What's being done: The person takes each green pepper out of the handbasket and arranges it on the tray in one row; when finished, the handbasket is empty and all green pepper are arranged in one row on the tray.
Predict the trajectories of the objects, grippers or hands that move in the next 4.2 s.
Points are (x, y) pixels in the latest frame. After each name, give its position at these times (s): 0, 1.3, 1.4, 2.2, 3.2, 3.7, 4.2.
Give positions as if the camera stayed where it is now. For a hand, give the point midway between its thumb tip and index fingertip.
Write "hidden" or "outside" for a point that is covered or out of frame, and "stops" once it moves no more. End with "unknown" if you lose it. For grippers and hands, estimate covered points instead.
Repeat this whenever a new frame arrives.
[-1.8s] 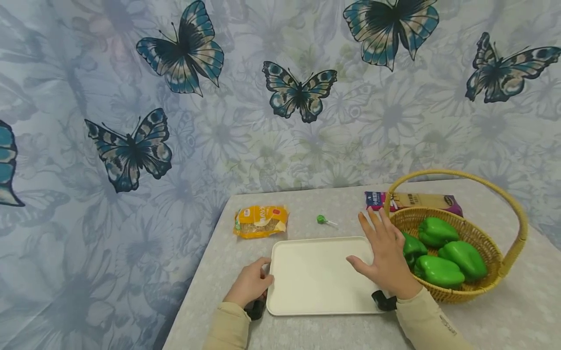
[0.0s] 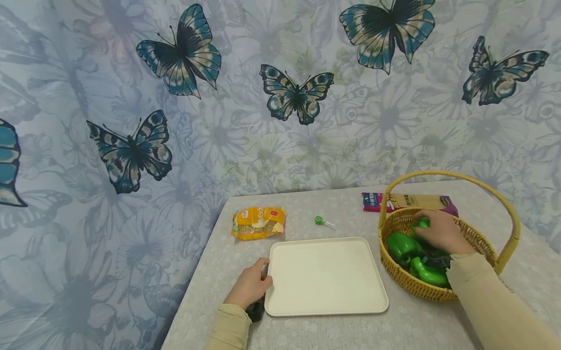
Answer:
green bell pepper: (423, 227) (417, 226) (417, 226) (416, 224) (419, 215) (399, 225) (341, 239)
right hand: (405, 224) (406, 215) (406, 216) (401, 218) (405, 209) (386, 218) (328, 235)

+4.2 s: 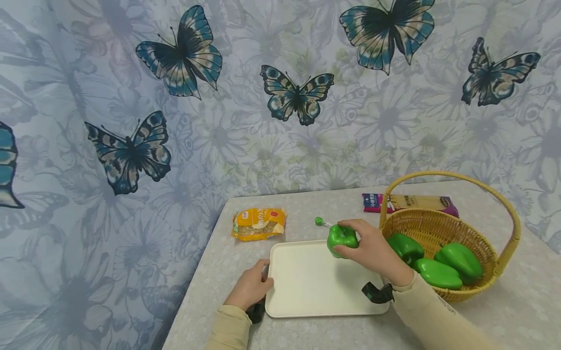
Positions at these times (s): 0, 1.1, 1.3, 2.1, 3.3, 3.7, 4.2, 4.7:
green bell pepper: (342, 240) (283, 244) stops
right hand: (328, 236) (271, 240) (269, 241) (269, 237) (377, 211) (383, 223) (381, 235) (379, 236)

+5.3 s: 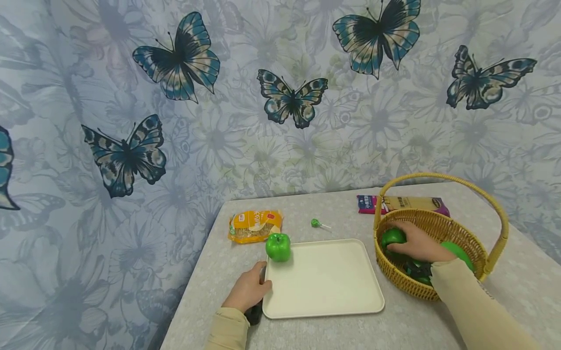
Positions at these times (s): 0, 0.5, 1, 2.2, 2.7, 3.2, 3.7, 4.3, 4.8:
dark green bell pepper: (394, 241) (392, 243) (393, 242) (394, 239) (398, 227) (356, 240) (310, 249) (301, 248) (300, 248)
right hand: (378, 237) (379, 231) (381, 227) (379, 233) (381, 220) (340, 233) (295, 242) (287, 242) (287, 241)

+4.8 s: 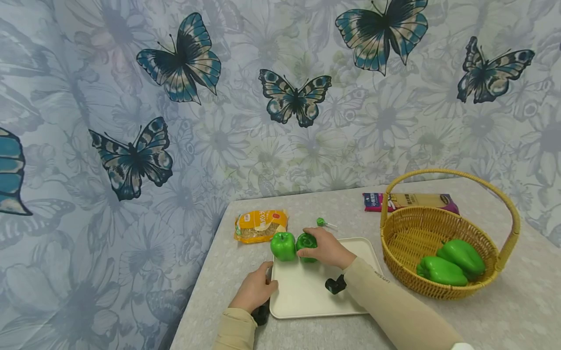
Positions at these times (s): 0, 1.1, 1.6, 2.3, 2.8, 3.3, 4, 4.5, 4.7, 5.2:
green bell pepper: (442, 271) (442, 271) (442, 271) (442, 271) (442, 271) (437, 271) (435, 261) (429, 255) (428, 257) (420, 253)
right hand: (293, 241) (299, 237) (366, 219) (390, 255) (390, 256) (388, 245) (398, 223) (396, 223) (395, 232) (388, 230)

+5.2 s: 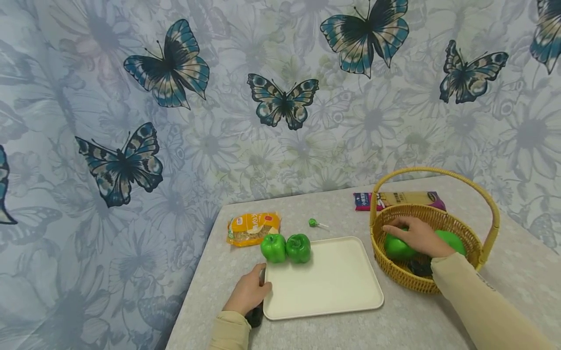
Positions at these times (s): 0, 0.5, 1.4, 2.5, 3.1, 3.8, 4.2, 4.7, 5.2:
green bell pepper: (400, 246) (398, 247) (390, 240) (390, 230) (386, 223) (336, 244) (326, 246) stops
right hand: (377, 228) (378, 228) (375, 230) (378, 222) (375, 216) (325, 239) (314, 241) stops

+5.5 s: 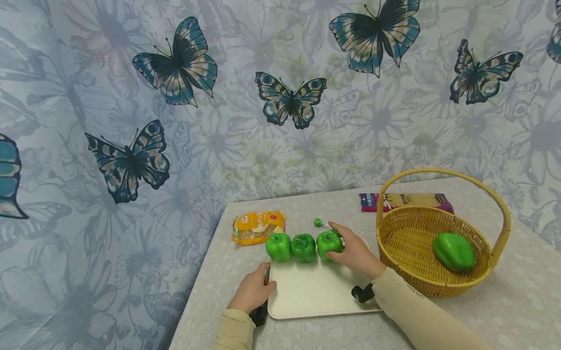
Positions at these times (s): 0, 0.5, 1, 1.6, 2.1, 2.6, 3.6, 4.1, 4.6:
green bell pepper: (453, 252) (453, 252) (453, 252) (453, 252) (457, 248) (452, 248) (430, 239) (422, 232) (417, 230)
right hand: (321, 238) (326, 241) (379, 219) (411, 223) (412, 234) (410, 229) (407, 216) (401, 219) (395, 223)

